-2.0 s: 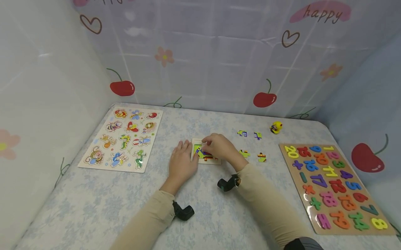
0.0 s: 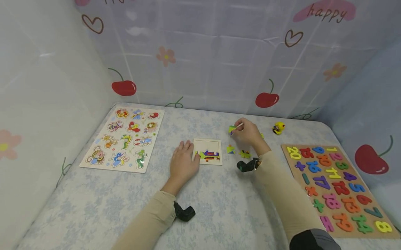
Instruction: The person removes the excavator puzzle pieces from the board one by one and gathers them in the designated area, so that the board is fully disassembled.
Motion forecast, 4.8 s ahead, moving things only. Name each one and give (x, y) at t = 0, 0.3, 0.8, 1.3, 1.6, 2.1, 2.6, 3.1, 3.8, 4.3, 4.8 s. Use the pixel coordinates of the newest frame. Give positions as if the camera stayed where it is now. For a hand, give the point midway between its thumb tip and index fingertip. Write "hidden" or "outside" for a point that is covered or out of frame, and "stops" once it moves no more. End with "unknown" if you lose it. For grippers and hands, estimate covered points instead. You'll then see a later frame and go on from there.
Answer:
purple and red striped puzzle piece: (215, 156) (215, 156) (215, 156) (215, 156) (215, 156) (215, 156) (215, 155) (217, 152) (235, 147) (263, 143) (262, 146)
right hand: (235, 129) (238, 130) (238, 130) (233, 130) (223, 140) (217, 156) (218, 157) (217, 154) (239, 146) (266, 143) (266, 145)

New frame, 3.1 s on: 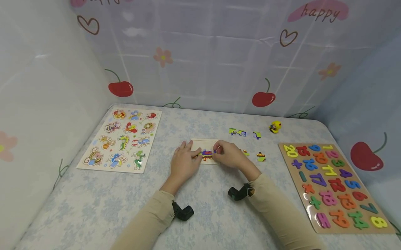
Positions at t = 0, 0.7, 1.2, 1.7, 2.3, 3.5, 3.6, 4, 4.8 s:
purple and red striped puzzle piece: (215, 151) (233, 146) (260, 142) (259, 145) hidden (260, 147) stops
purple, red and green puzzle piece: (206, 155) (206, 155) (206, 155) (206, 155) (206, 155) (204, 154) (204, 153) (206, 151) (245, 139)
right hand: (215, 154) (237, 145) (264, 142) (264, 144) (259, 143) (205, 154) (205, 155) (206, 152) (246, 138)

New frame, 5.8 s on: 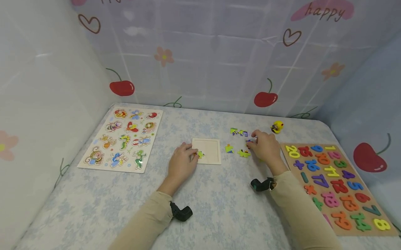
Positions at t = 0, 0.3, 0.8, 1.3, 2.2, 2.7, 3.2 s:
green and orange puzzle piece: (200, 154) (200, 154) (200, 154) (198, 154) (200, 153) (222, 144) (236, 141)
right hand: (251, 141) (242, 139) (216, 147) (202, 152) (203, 153) (224, 142) (238, 140)

